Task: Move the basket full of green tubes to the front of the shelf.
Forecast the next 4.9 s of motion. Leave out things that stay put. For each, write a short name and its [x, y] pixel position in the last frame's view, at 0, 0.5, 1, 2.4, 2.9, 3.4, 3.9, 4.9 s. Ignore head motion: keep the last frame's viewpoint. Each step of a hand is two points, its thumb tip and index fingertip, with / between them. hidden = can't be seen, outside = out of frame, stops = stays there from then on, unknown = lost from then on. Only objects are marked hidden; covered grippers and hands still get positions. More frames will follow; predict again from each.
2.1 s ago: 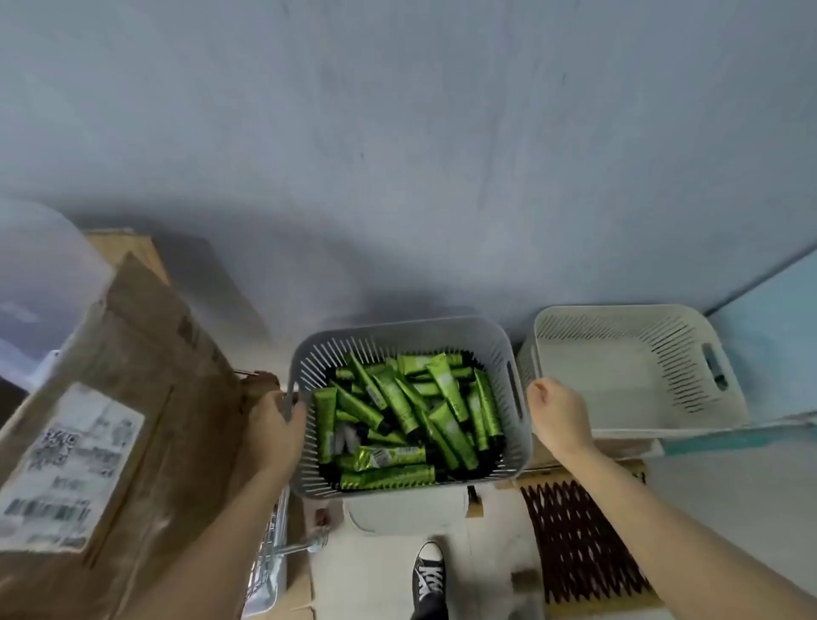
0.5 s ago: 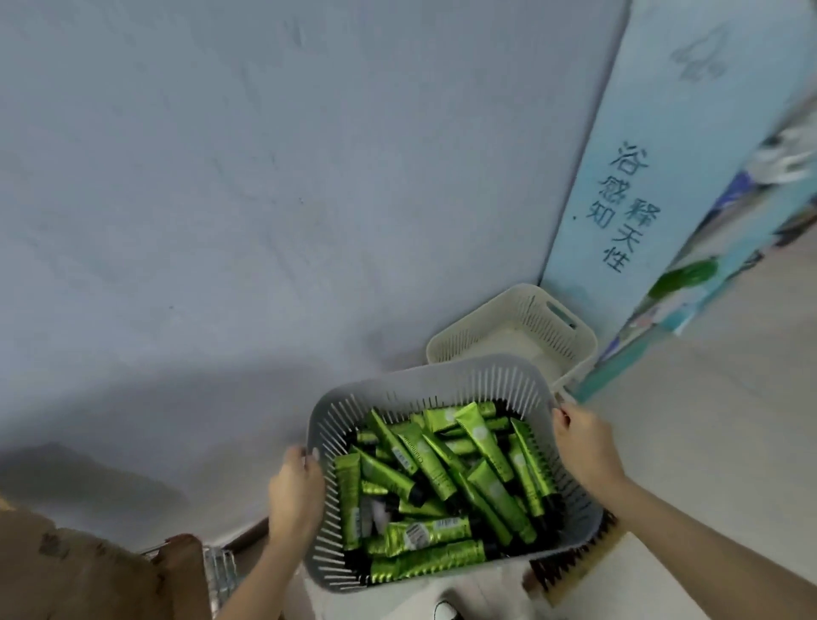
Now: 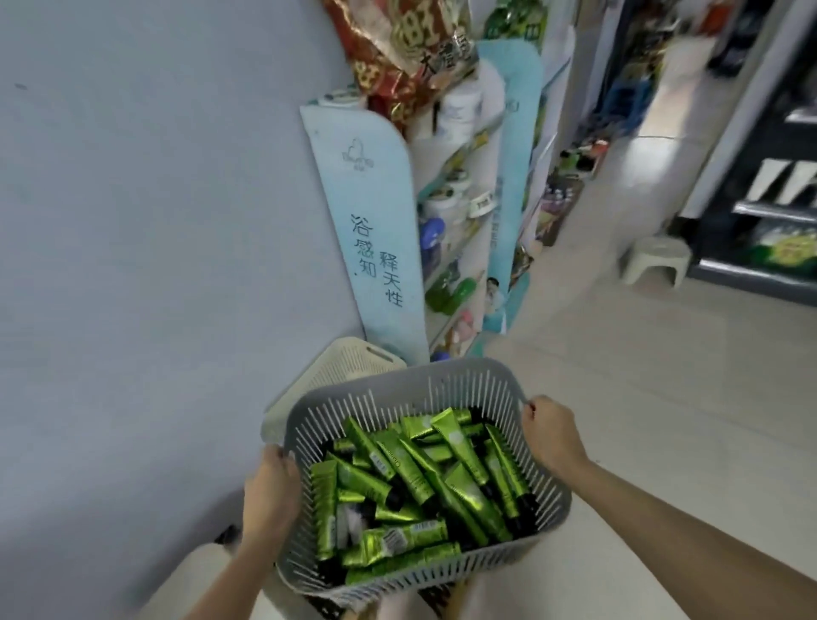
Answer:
gray slotted plastic basket: [419, 479] [652, 442] [779, 379] outside outside outside outside outside
left hand: [285, 456]/[288, 462] [515, 370]/[509, 378] [653, 288]/[650, 296] outside outside outside outside outside
right hand: [528, 404]/[530, 421] outside/[814, 429] outside outside outside outside outside outside

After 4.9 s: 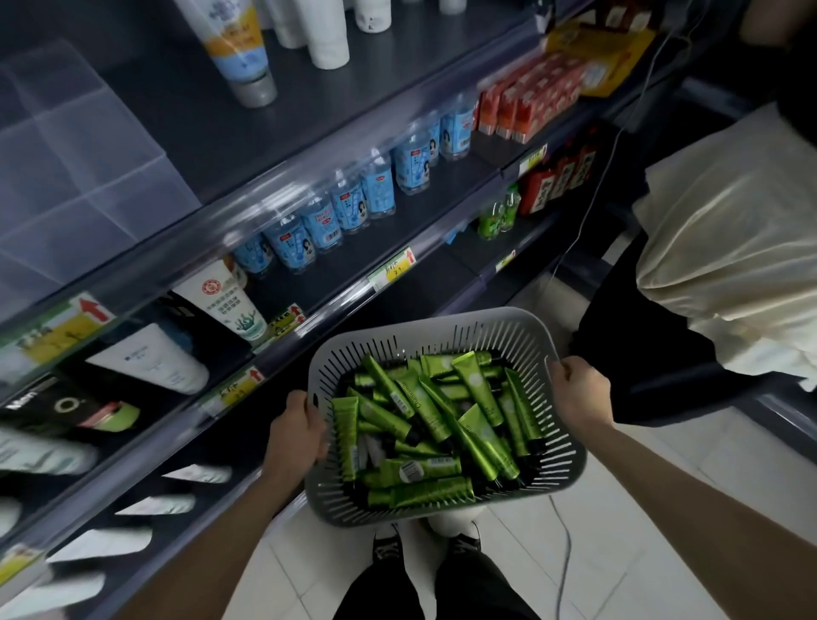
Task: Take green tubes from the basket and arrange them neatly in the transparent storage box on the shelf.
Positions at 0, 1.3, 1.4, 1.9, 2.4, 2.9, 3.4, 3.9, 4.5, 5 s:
green tube with black cap: [383, 418] [378, 429] [382, 429] [387, 415] [392, 419] [375, 356] [347, 254] [180, 113] outside outside
green tube with black cap: [477, 387] [469, 380] [469, 384] [453, 369] [454, 375] [428, 349] [166, 280] hidden outside outside
left hand: [312, 408]/[313, 410] [397, 419]/[389, 422] [397, 426]/[388, 423] [398, 404]/[390, 417] [407, 402]/[383, 416] [385, 362]/[370, 360] [254, 287]/[224, 275] outside outside outside
right hand: [554, 357]/[554, 377] [481, 398]/[488, 392] [476, 398]/[486, 393] [463, 388]/[471, 385] [460, 391]/[466, 388] [436, 364]/[447, 362] [303, 274]/[312, 274] outside outside outside

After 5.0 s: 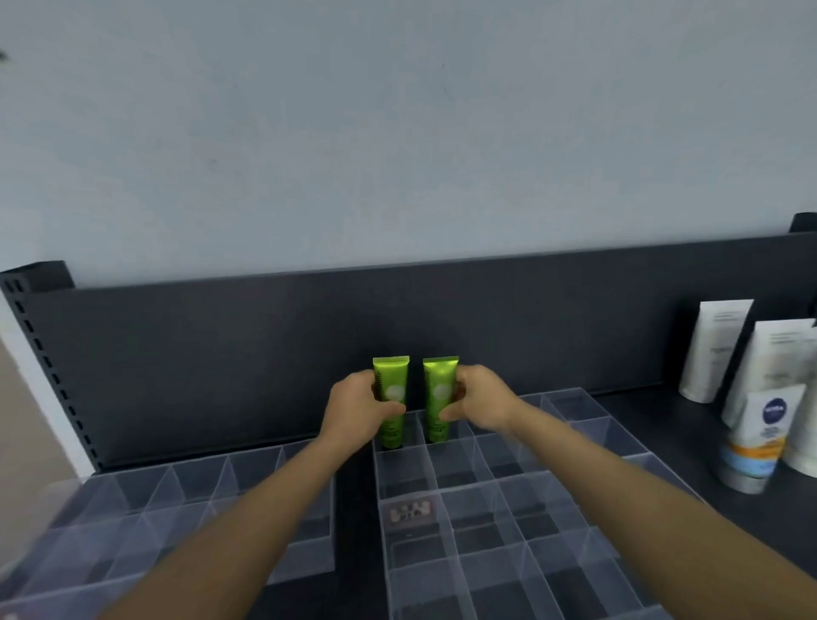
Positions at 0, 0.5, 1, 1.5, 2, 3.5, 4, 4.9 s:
green tube with black cap: hidden hidden hidden outside outside outside [754, 447] [483, 389]
green tube with black cap: hidden hidden hidden hidden hidden outside outside [523, 384]
left hand: [404, 408]/[393, 397] [397, 397]/[355, 347] [532, 434]/[522, 401] outside outside outside [737, 404]/[730, 396] [469, 362]/[470, 358]
right hand: [441, 420]/[438, 399] [448, 413]/[448, 376] [558, 423]/[558, 399] outside outside outside outside [512, 399]/[526, 379]

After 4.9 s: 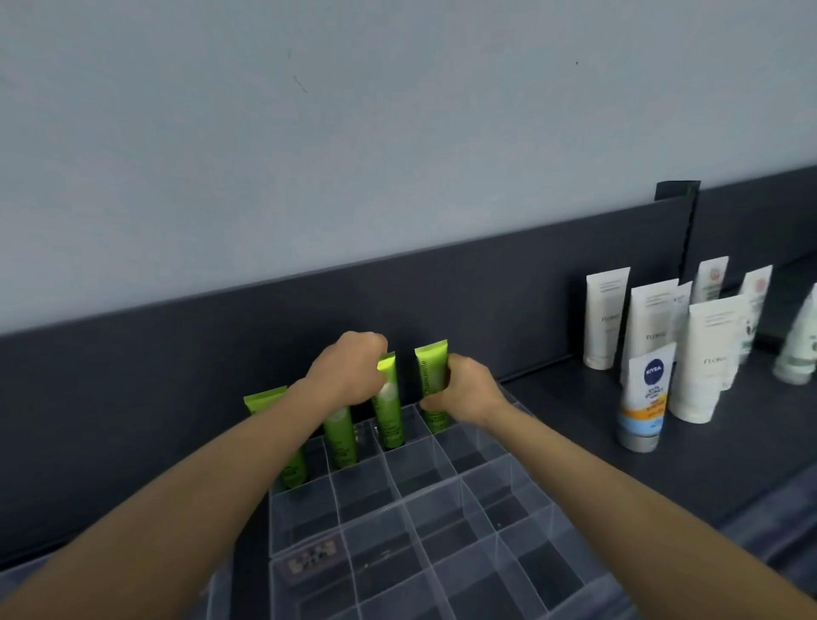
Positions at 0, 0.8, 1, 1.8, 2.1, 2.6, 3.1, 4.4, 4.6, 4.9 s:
green tube with black cap: hidden hidden hidden hidden hidden hidden outside [469, 394] [423, 394] [391, 401]
green tube with black cap: hidden hidden hidden hidden hidden hidden outside [530, 363] [486, 360] [467, 373]
left hand: [370, 374]/[370, 369] [360, 369]/[369, 344] [389, 368]/[388, 330] outside outside outside outside [474, 349]/[446, 356] [428, 357]/[404, 363] [401, 365]/[382, 368]
right hand: [420, 404]/[434, 380] [437, 394]/[436, 383] [447, 397]/[445, 367] outside outside outside outside [527, 335]/[528, 328] [487, 339]/[487, 331] [467, 359]/[466, 350]

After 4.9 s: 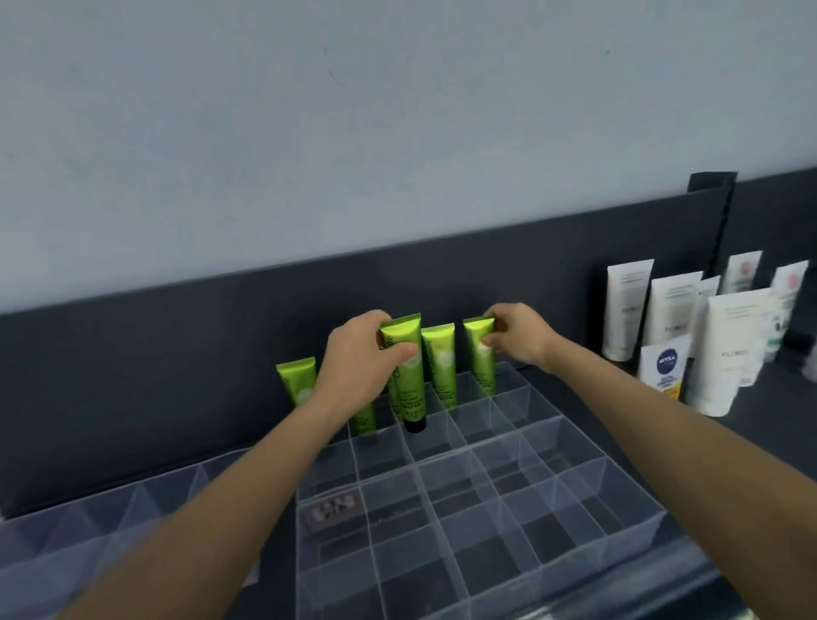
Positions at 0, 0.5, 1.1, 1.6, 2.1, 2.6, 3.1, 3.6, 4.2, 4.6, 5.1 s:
green tube with black cap: [407, 371] [404, 378] [308, 431] stops
green tube with black cap: hidden hidden hidden hidden hidden hidden hidden outside outside outside [511, 358]
green tube with black cap: hidden hidden hidden hidden hidden hidden outside outside outside outside [587, 382]
left hand: [418, 341]/[401, 343] [414, 348]/[392, 351] [314, 410]/[298, 398] [320, 416]/[292, 356] [647, 599]/[621, 533] outside outside outside outside outside [510, 346]/[515, 382]
right hand: [483, 342]/[482, 333] [481, 336]/[492, 283] [420, 409]/[411, 402] [433, 427]/[426, 420] [635, 508]/[625, 493] outside outside outside outside outside [560, 396]/[586, 369]

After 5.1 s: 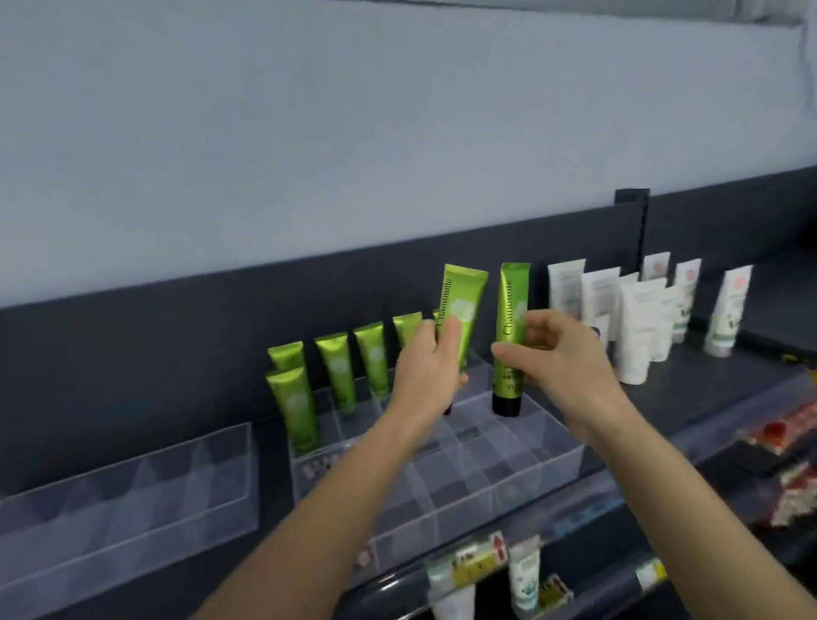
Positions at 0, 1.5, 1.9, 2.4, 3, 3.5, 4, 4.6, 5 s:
green tube with black cap: [457, 326] [279, 366] [283, 366] [283, 366] [283, 366] [283, 366] hidden hidden hidden
green tube with black cap: [511, 337] [353, 367] [339, 353] [335, 380] [329, 366] [329, 366] hidden hidden hidden
left hand: [454, 312]/[459, 342] [280, 399]/[272, 402] [242, 402]/[244, 384] [234, 383]/[240, 371] [362, 395]/[354, 370] [680, 564]/[659, 514] outside outside outside
right hand: [491, 348]/[508, 326] [334, 376]/[355, 356] [318, 363]/[345, 350] [321, 396]/[340, 380] [390, 388]/[399, 358] [681, 510]/[681, 488] outside outside outside

